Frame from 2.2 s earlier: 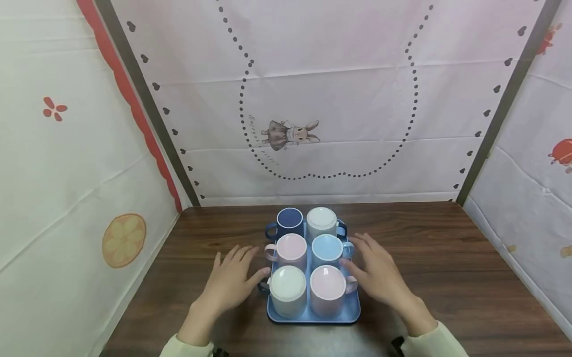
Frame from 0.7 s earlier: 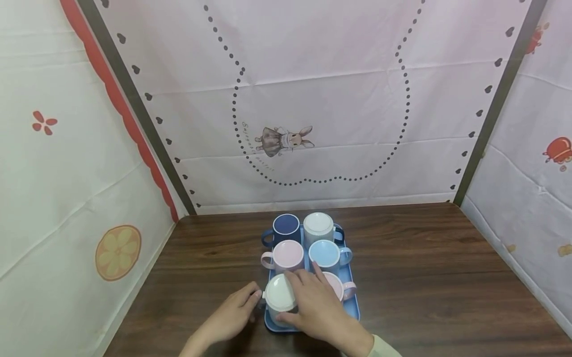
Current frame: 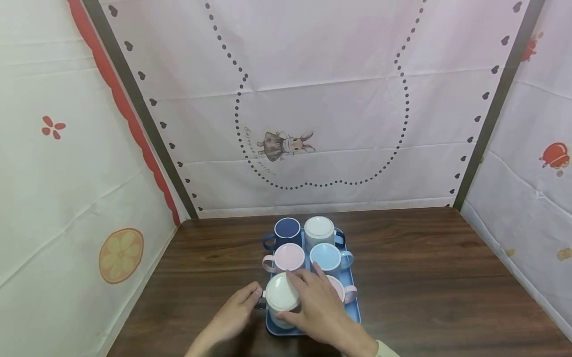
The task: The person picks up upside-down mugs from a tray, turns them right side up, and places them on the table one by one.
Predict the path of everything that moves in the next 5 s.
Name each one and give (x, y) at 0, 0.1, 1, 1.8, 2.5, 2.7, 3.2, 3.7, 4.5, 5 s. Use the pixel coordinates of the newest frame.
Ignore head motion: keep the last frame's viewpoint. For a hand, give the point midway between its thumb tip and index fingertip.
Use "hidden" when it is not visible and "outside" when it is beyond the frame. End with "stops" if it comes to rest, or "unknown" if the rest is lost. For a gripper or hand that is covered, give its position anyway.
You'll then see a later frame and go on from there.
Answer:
white ribbed mug with black rim and handle: (283, 299) (283, 299) (283, 289) (279, 266) (288, 271) (290, 272) (294, 272) (296, 274) (292, 283) (288, 287)
left hand: (251, 293) (250, 292) (242, 285) (239, 269) (249, 278) (251, 282) (258, 290) (261, 291) (248, 266) (250, 273)
right hand: (270, 291) (270, 289) (274, 281) (283, 286) (289, 277) (292, 273) (290, 272) (287, 275) (283, 281) (280, 289)

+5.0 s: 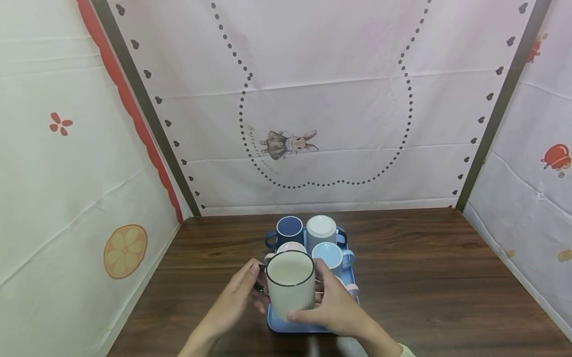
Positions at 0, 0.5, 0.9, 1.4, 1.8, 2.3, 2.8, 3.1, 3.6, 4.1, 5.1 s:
white ribbed mug with black rim and handle: (290, 285) (290, 288) (289, 288) (287, 285) (281, 280) (268, 276) (259, 269) (254, 265) (245, 249) (228, 232) (215, 232)
left hand: (253, 270) (253, 278) (251, 279) (246, 279) (242, 277) (232, 275) (218, 271) (211, 270) (209, 259) (205, 246) (199, 242)
right hand: (283, 286) (281, 289) (280, 289) (279, 288) (296, 273) (342, 265) (346, 284) (347, 289) stops

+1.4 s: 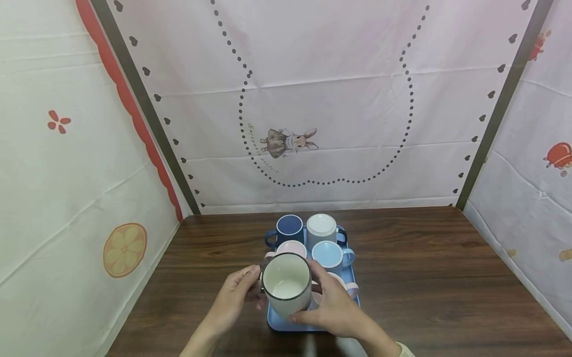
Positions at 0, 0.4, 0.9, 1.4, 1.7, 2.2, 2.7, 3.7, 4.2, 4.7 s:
white ribbed mug with black rim and handle: (287, 284) (281, 279) (268, 275) (259, 268) (254, 264) (245, 248) (228, 231) (215, 230) stops
left hand: (245, 278) (242, 276) (231, 274) (217, 270) (211, 269) (208, 258) (205, 245) (199, 241) stops
right hand: (279, 287) (296, 272) (342, 264) (346, 283) (347, 288) stops

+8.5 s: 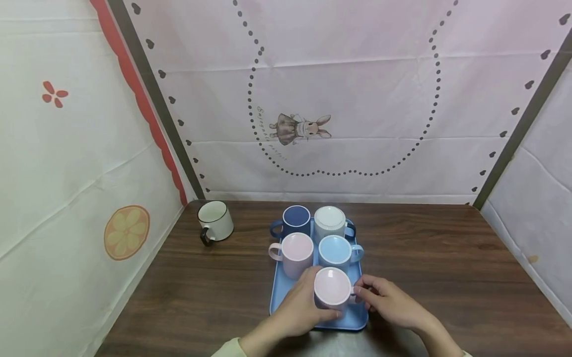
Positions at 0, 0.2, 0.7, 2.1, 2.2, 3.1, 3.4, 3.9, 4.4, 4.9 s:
pink mug: (333, 293) (333, 293) (332, 292) (328, 282) (328, 280) (325, 279) (328, 277) (331, 272) stops
left hand: (324, 290) (324, 290) (323, 290) (321, 276) (321, 274) (318, 274) (303, 262) (299, 287) (306, 284) (304, 278)
right hand: (342, 290) (342, 291) (342, 290) (340, 278) (339, 277) (339, 278) (342, 276) stops

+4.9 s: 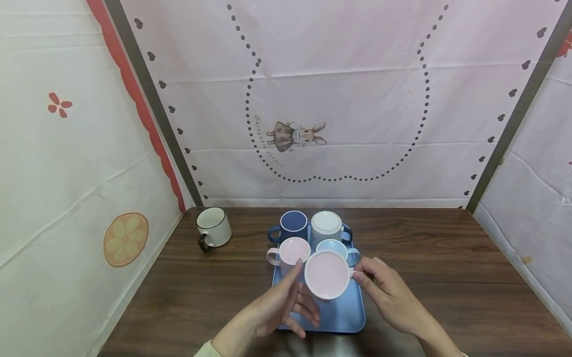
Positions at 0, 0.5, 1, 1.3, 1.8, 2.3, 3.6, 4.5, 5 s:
pink mug: (326, 275) (324, 275) (322, 276) (320, 276) (320, 277) (317, 274) (322, 284) (325, 286) (328, 287)
left hand: (302, 280) (303, 267) (302, 264) (307, 268) (309, 269) (306, 266) (312, 276) (315, 283) (318, 285)
right hand: (341, 277) (340, 283) (336, 289) (332, 292) (332, 290) (346, 267) (339, 273) (341, 273) (341, 278)

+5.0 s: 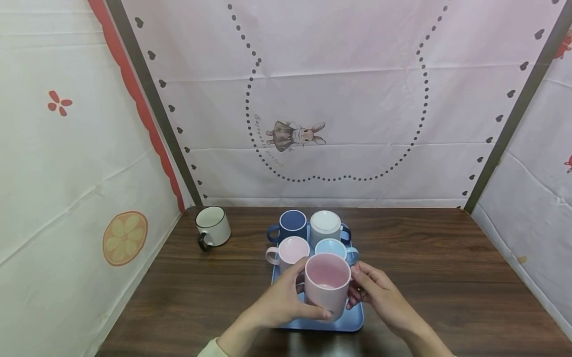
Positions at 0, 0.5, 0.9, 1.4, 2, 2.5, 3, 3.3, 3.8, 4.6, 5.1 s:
pink mug: (327, 286) (328, 285) (328, 283) (334, 281) (339, 281) (342, 278) (350, 270) (361, 257) (380, 240) (396, 232) (398, 227)
left hand: (317, 284) (318, 284) (313, 285) (290, 299) (270, 300) stops
right hand: (340, 277) (341, 278) (341, 278) (349, 277) (354, 277) (358, 275) (366, 267) (376, 258) (393, 246) (399, 240) (396, 236)

